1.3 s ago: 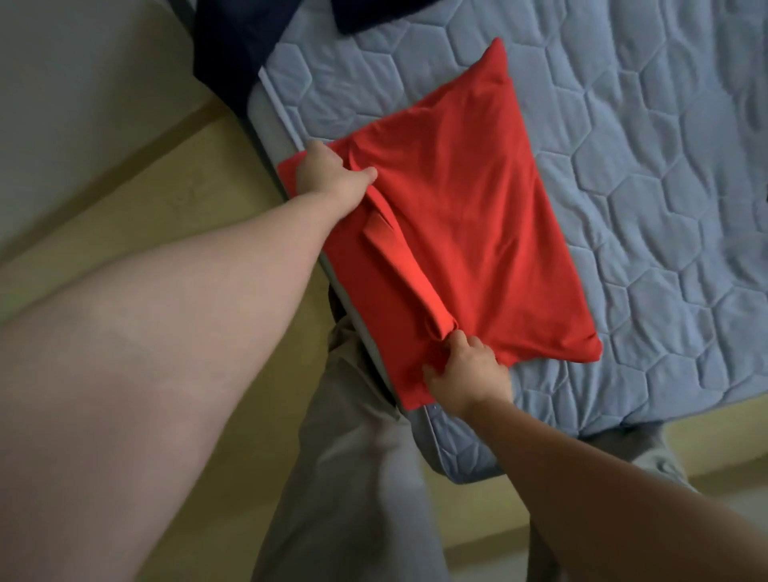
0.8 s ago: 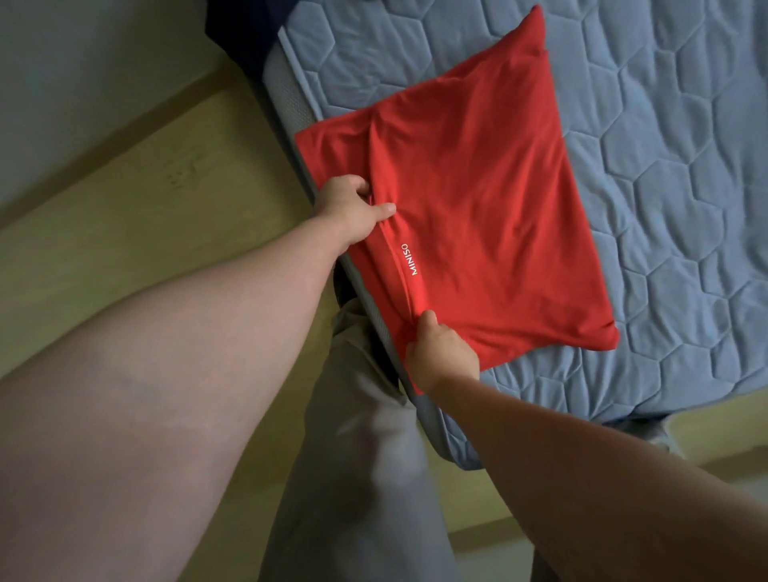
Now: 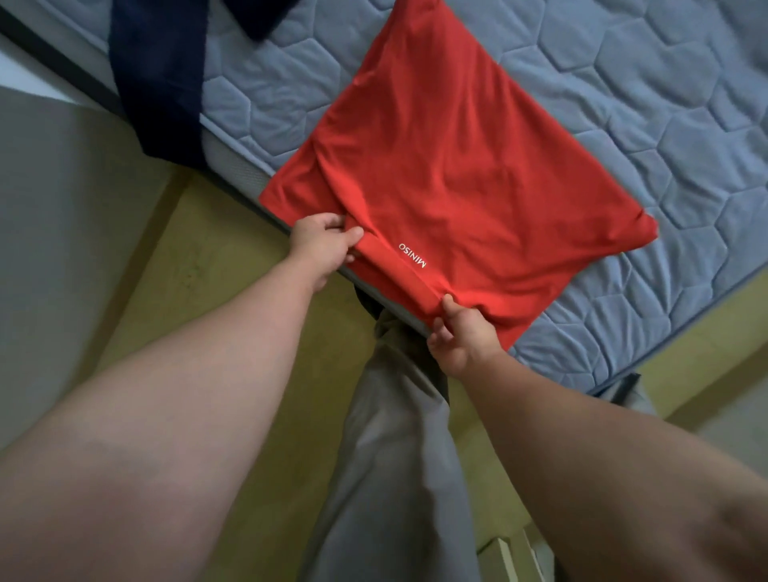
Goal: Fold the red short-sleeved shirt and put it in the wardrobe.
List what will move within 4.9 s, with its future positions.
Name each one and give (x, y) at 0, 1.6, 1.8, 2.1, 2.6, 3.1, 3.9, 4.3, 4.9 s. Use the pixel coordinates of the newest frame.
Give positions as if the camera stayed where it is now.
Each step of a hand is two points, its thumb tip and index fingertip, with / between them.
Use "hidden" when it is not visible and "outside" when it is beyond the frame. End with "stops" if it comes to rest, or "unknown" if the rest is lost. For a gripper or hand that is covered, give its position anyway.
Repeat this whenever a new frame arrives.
red short-sleeved shirt: (450, 186) hidden (465, 192) (464, 192) (475, 202) (482, 180) (623, 241) (598, 235) (539, 229)

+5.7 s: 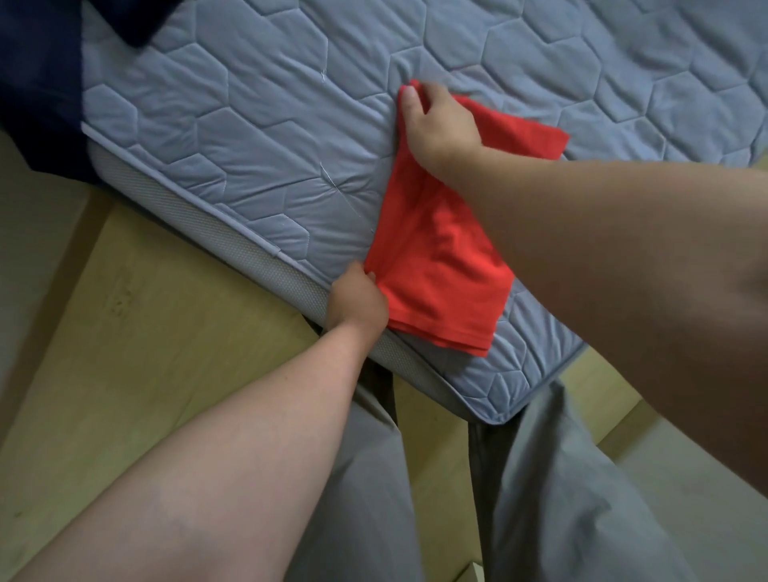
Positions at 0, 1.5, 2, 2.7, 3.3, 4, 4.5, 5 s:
red short-sleeved shirt: (450, 222) (453, 218) (452, 220) (460, 218) (448, 280) (438, 284) (447, 283) hidden
left hand: (366, 273)/(368, 279) (412, 278)/(410, 220) (405, 198)/(376, 175) (412, 140)/(425, 160) (415, 254)/(399, 270) (395, 269)/(367, 261) (405, 243)/(397, 263) unknown
right hand: (412, 88)/(424, 87) (476, 289)/(490, 249) (516, 226)/(531, 226) (588, 171)/(521, 180) (497, 287)/(521, 281) (491, 316)/(500, 296) (520, 285)/(509, 293) unknown

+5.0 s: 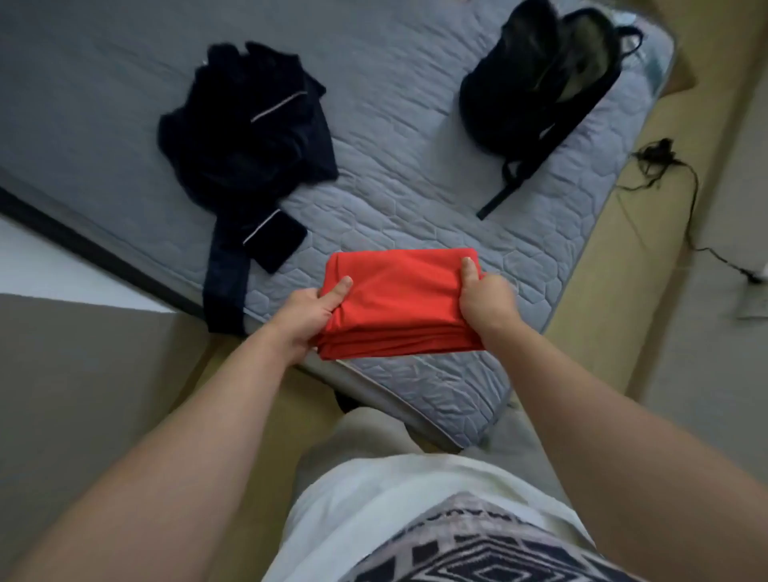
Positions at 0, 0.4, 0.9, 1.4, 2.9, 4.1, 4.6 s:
red short-sleeved shirt: (402, 300) (375, 202) outside hidden hidden hidden hidden
left hand: (352, 282)/(355, 303) (253, 138)/(312, 178) unknown
right hand: (470, 257)/(471, 288) (507, 95)/(483, 155) (406, 359)/(356, 379) unknown

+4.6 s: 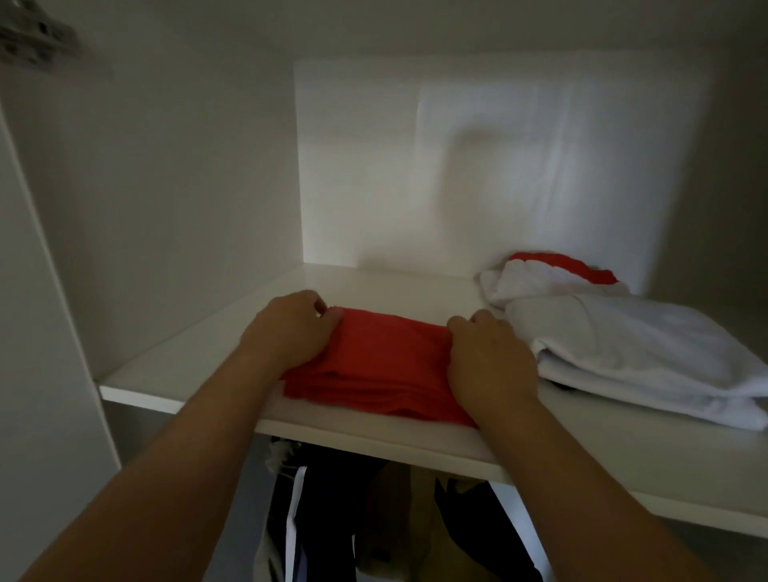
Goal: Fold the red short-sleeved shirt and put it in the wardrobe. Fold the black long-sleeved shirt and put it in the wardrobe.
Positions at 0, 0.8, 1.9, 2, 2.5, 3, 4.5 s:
red short-sleeved shirt: (384, 362) (390, 363) (421, 338) (409, 334) hidden hidden hidden
left hand: (337, 305)/(321, 312) (388, 357)/(377, 314) (434, 318)/(424, 284) (465, 310)/(462, 297) unknown
right hand: (465, 344)/(458, 340) (438, 347)/(428, 345) (474, 330)/(465, 320) (515, 320)/(507, 314) unknown

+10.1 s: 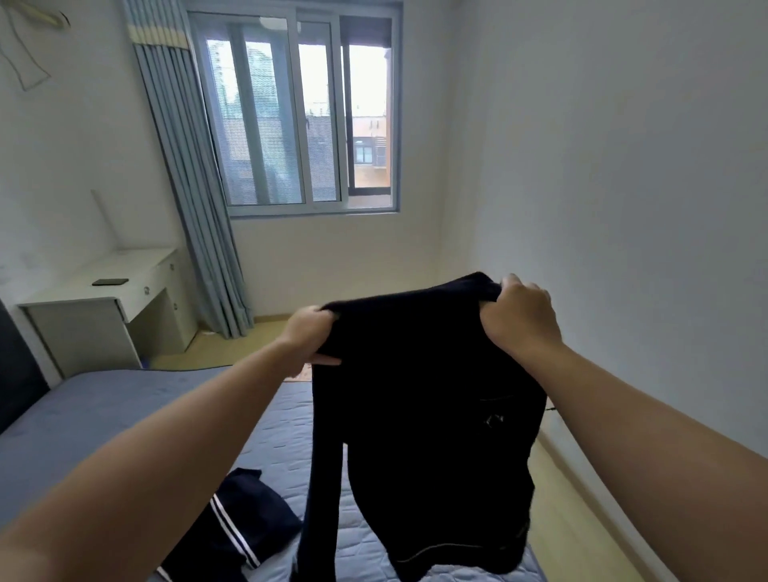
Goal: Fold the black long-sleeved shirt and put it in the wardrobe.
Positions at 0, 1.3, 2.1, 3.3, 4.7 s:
black long-sleeved shirt with white piping: (426, 426) (403, 460) (421, 443) (419, 513) outside
left hand: (334, 316)/(343, 320) (307, 378)/(315, 350) (290, 367)/(305, 364) (281, 433)/(289, 435) (322, 541)/(303, 549)
right hand: (493, 302)/(500, 301) (496, 369)/(523, 371) (543, 378)/(540, 375) (543, 414)/(535, 401) (462, 509)/(466, 507)

